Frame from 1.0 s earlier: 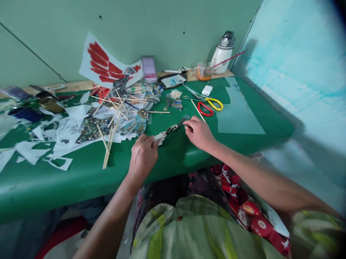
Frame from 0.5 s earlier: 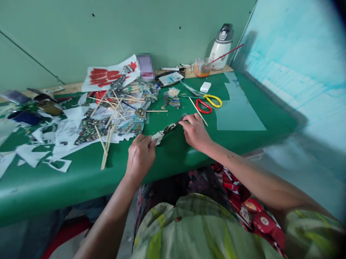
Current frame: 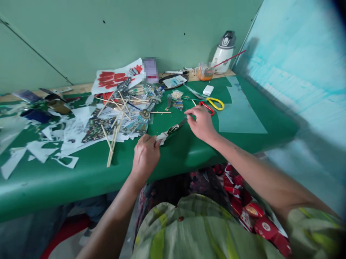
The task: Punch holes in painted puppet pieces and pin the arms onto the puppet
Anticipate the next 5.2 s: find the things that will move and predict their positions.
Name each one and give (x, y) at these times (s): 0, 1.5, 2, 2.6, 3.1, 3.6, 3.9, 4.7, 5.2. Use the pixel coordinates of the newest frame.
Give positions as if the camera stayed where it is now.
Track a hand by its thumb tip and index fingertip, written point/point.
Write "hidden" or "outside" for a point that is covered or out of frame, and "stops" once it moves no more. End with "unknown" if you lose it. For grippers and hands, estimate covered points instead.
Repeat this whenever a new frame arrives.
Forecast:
left hand: (159, 141)/(159, 145) (161, 141)/(163, 145) (158, 140)/(161, 141) (160, 140)/(162, 142) (161, 140)/(163, 142) (161, 139)/(161, 140) (161, 139)/(161, 137) stops

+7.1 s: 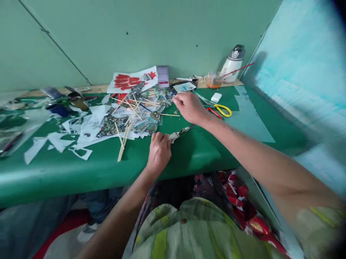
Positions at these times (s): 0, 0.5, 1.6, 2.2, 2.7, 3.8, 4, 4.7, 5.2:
white and dark patterned puppet piece: (177, 135) (172, 141) (172, 138) (177, 131) (177, 131) (177, 131) (177, 131) stops
left hand: (170, 140)/(171, 142) (170, 140)/(171, 142) (169, 138)/(171, 136) (170, 137)/(170, 135) (170, 137)/(171, 135) (171, 138)/(172, 135) (170, 138)/(170, 136) stops
right hand: (174, 98)/(172, 105) (164, 110)/(161, 102) (170, 117)/(164, 102) (193, 102)/(188, 96) (198, 123)/(185, 120) (192, 126)/(188, 125) (193, 126)/(188, 125) (199, 123)/(195, 122) (199, 120)/(195, 121)

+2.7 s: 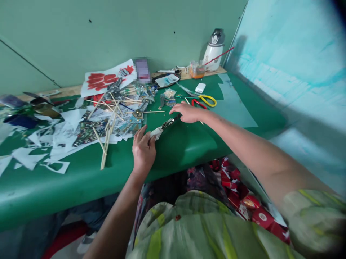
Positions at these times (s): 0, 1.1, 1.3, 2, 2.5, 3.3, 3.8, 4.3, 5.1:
dark translucent puppet arm piece: (178, 117) (178, 118) (178, 118) (179, 118) (175, 116) (155, 106) (152, 115) (149, 120) (151, 120)
right hand: (183, 117)/(170, 116) (178, 121)/(173, 121) (179, 121)/(174, 121) (183, 117)/(179, 118) (181, 115)/(177, 117) (155, 110)/(152, 109) (154, 118)/(150, 118) (150, 123)/(147, 122) (177, 100)/(181, 104)

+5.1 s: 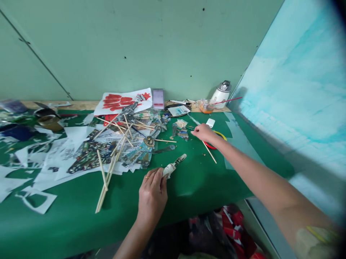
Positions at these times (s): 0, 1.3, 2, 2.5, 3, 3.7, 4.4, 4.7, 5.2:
blue and orange painted puppet piece: (183, 134) (186, 135) (187, 135) (187, 135) (191, 136) (187, 141) (164, 161) (170, 152) (174, 146)
right hand: (192, 132)/(194, 136) (189, 134)/(192, 133) (193, 133)/(190, 132) (191, 135)/(192, 135) (194, 137)/(195, 136) (187, 146)/(186, 142) (162, 168)/(164, 163) (168, 157)/(169, 155) (174, 149)/(174, 148)

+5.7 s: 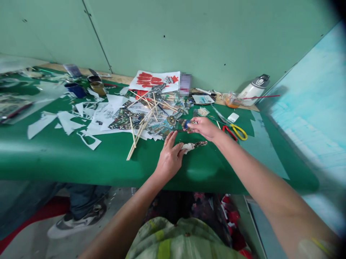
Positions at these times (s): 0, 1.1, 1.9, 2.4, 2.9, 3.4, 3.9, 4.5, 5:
blue and orange painted puppet piece: (188, 125) (217, 139) (213, 138) (213, 139) (212, 140) (213, 139) (210, 138) stops
right hand: (185, 127)/(186, 126) (218, 137)/(217, 136) (214, 137)/(213, 134) (213, 138)/(212, 136) (211, 139)/(209, 137) (214, 137)/(215, 135) (209, 136)/(212, 135) (210, 141)/(211, 139) (208, 139)/(208, 137)

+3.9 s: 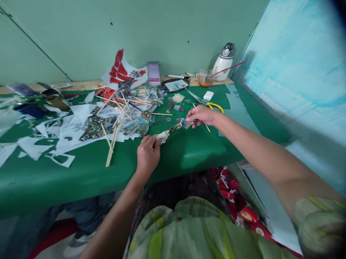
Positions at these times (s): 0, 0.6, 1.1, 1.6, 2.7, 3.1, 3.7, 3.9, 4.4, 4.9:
right hand: (184, 122)/(187, 120) (186, 126)/(187, 124) (184, 124)/(185, 123) (184, 123)/(182, 123) (194, 110)/(193, 111) (192, 121)/(192, 123) (190, 127)/(191, 127) (190, 127)/(191, 127) (185, 130)/(191, 127) (183, 130)/(190, 127)

